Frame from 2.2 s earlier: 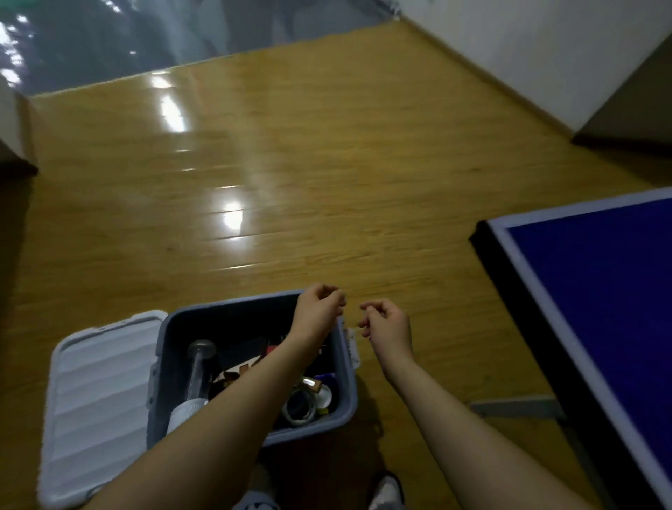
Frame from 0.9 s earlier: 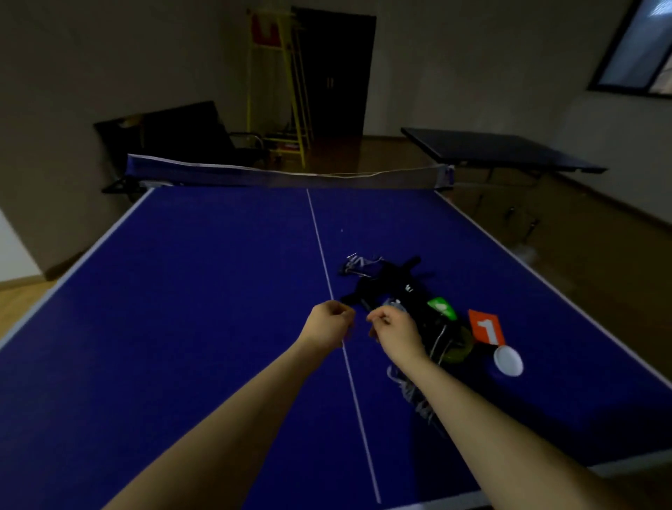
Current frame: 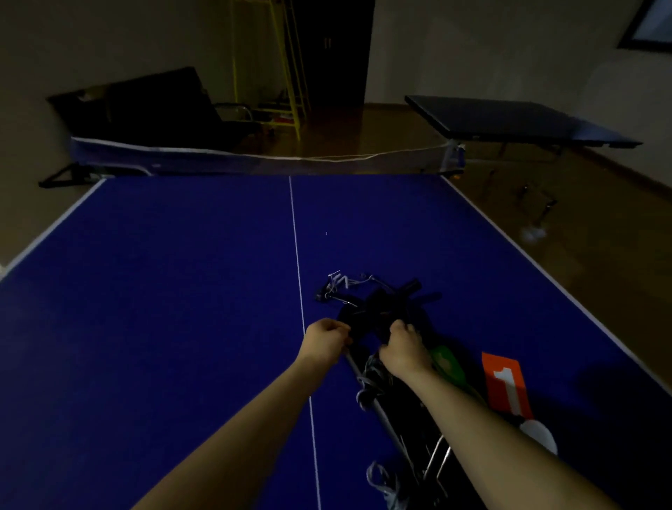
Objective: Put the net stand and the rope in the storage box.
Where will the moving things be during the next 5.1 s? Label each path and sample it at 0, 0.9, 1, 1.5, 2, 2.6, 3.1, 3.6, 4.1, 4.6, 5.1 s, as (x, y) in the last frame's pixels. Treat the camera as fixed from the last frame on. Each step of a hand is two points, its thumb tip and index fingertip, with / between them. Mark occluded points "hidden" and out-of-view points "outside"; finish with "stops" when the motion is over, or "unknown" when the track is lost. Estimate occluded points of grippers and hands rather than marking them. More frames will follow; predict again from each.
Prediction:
black folding net stand: (404, 368) (389, 328) (375, 319) (266, 347) (246, 402) (283, 441) (308, 430) (312, 445) outside outside outside
small gray rope bundle: (372, 381) (372, 381) (372, 381) (372, 381) (372, 381) (372, 381) (379, 399) (343, 370) (306, 428) (307, 447) (303, 440)
long gray rope bundle: (386, 486) (386, 486) (386, 486) (386, 486) (386, 486) (386, 486) (386, 486) (386, 486) (386, 486) (386, 486) outside
left hand: (338, 332)/(347, 330) (346, 286)/(345, 294) (341, 276)/(336, 280) (270, 270)/(273, 273) (252, 321)/(233, 326) (266, 365)/(272, 379) (287, 358)/(286, 374) (292, 364)/(288, 370) (311, 396)/(282, 393) (327, 445)/(279, 409) (323, 442)/(278, 404)
right hand: (384, 343)/(393, 326) (359, 318)/(372, 295) (346, 309)/(358, 288) (282, 253)/(280, 254) (260, 320)/(259, 305) (331, 381)/(331, 363) (362, 392)/(361, 362) (325, 361)/(335, 349) (324, 393)/(320, 377) (357, 429)/(352, 410) (378, 473)/(374, 457)

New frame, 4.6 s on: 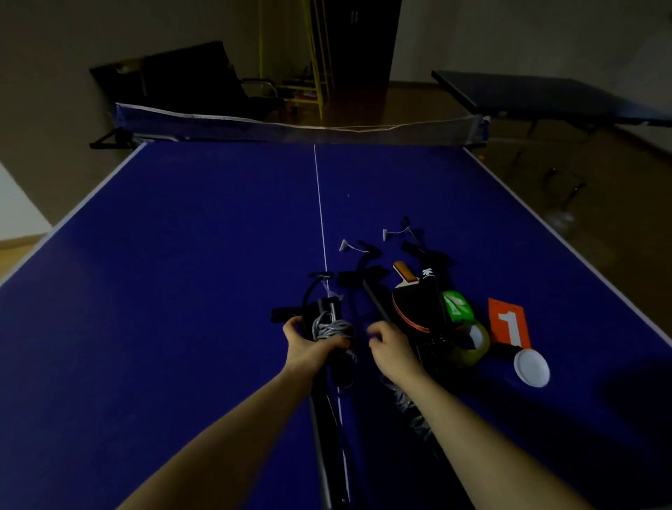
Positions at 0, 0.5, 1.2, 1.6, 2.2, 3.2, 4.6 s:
black folding net stand: (326, 405) (324, 400) (312, 365) (259, 384) outside outside outside
small gray rope bundle: (333, 331) (330, 333) (315, 300) (260, 315) outside outside outside
long gray rope bundle: (412, 412) (409, 415) (354, 335) (312, 342) (115, 432) outside outside
left hand: (348, 342)/(308, 317) (344, 344)/(307, 318) (329, 311)/(293, 291) (282, 326)/(235, 301) outside outside outside
right hand: (373, 337)/(369, 325) (389, 377)/(386, 367) (340, 294)/(337, 301) (272, 307)/(280, 317) (14, 432)/(28, 432) outside outside

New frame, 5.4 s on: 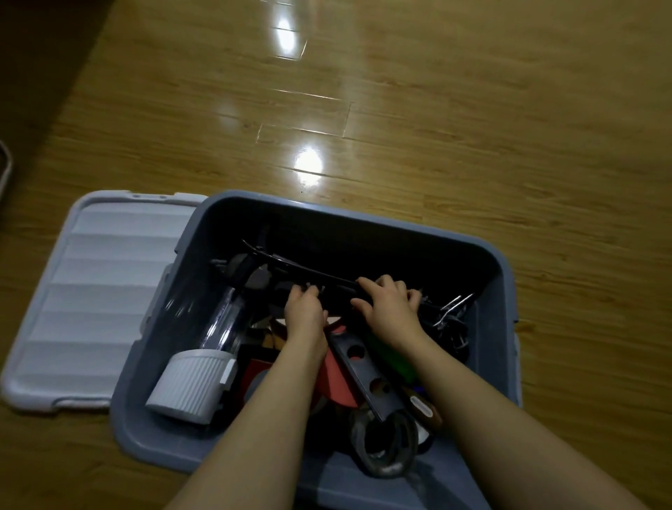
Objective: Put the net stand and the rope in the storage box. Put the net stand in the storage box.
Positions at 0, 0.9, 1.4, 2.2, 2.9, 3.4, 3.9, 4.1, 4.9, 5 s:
black folding net stand: (338, 291) (384, 299) (374, 297) stops
left hand: (311, 290)/(306, 277) (365, 290)/(376, 294) unknown
right hand: (356, 292)/(360, 272) (417, 308)/(403, 295) unknown

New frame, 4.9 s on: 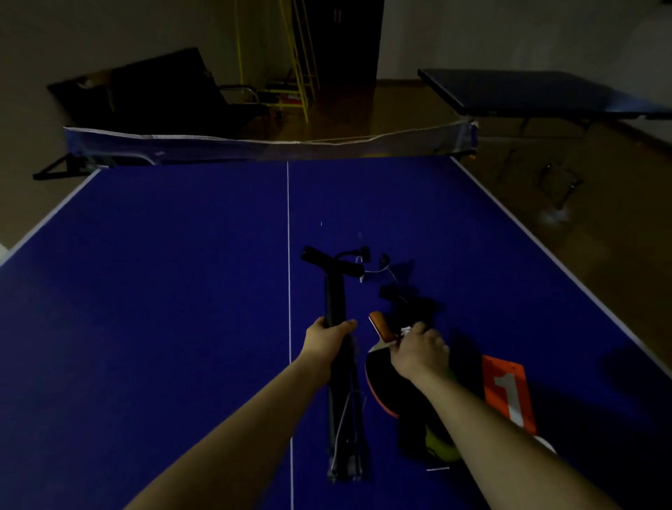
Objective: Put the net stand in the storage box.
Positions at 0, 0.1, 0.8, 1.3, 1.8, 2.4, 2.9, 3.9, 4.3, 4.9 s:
black folding net stand: (341, 368) (349, 371) (333, 362) (237, 426) outside outside hidden outside outside outside
black net stand with white logo: (411, 361) (411, 360) (394, 345) (283, 391) outside outside hidden outside outside outside
left hand: (355, 324)/(346, 322) (364, 326)/(355, 324) (334, 311)/(325, 315) (234, 357)/(234, 365) outside outside unknown
right hand: (392, 343)/(421, 325) (398, 347)/(418, 334) (372, 326)/(396, 315) (245, 358)/(260, 350) outside/(17, 489) outside unknown

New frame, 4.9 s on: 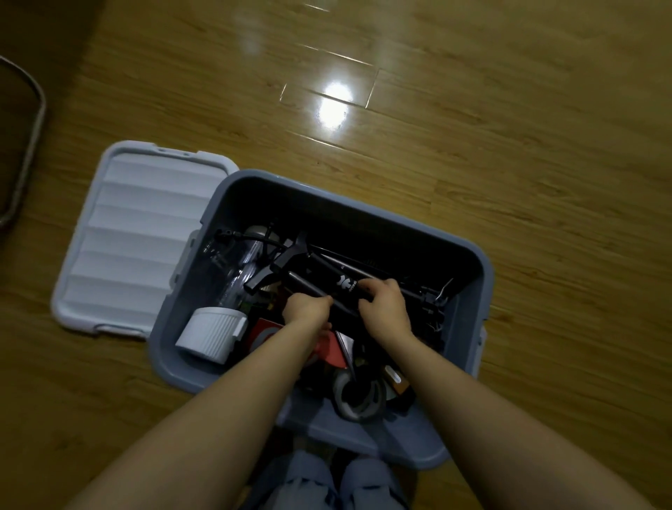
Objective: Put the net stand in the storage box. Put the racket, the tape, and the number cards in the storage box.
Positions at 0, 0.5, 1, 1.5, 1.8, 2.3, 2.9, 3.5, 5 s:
black folding net stand: (323, 295) (368, 331) hidden hidden hidden hidden hidden hidden hidden
black net stand with white logo: (364, 292) (410, 318) hidden hidden hidden hidden hidden hidden hidden
left hand: (329, 298)/(325, 309) (497, 324)/(520, 344) unknown
right hand: (364, 296)/(361, 276) (551, 347)/(528, 333) unknown

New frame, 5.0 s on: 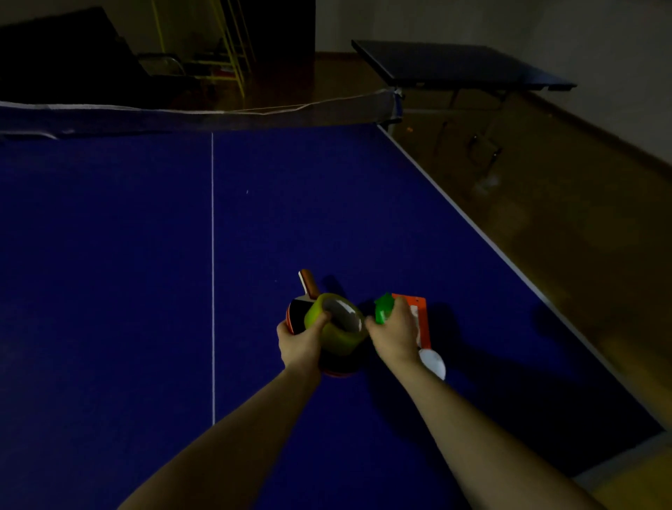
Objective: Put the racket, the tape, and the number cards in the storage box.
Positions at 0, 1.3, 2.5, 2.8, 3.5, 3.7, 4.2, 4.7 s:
table tennis racket: (323, 331) (335, 317) (318, 338) (303, 351) (144, 401) (42, 443) outside hidden
green packet: (385, 311) (406, 339) (396, 357) (378, 367) (247, 386) (173, 402) outside outside
yellow tape roll: (336, 323) (345, 313) (331, 329) (315, 340) (173, 375) (82, 407) outside hidden
red number 1 card: (414, 321) (397, 319) (375, 340) (359, 351) (232, 353) (152, 367) outside hidden
left hand: (328, 311)/(298, 316) (339, 305)/(316, 308) (321, 323)/(293, 330) (302, 336)/(277, 342) (133, 386)/(106, 398) (21, 429)/outside outside unknown
right hand: (367, 316)/(381, 305) (395, 343)/(418, 328) (376, 356)/(389, 346) (363, 366)/(379, 351) (219, 385)/(238, 368) (139, 405)/(162, 380) outside unknown

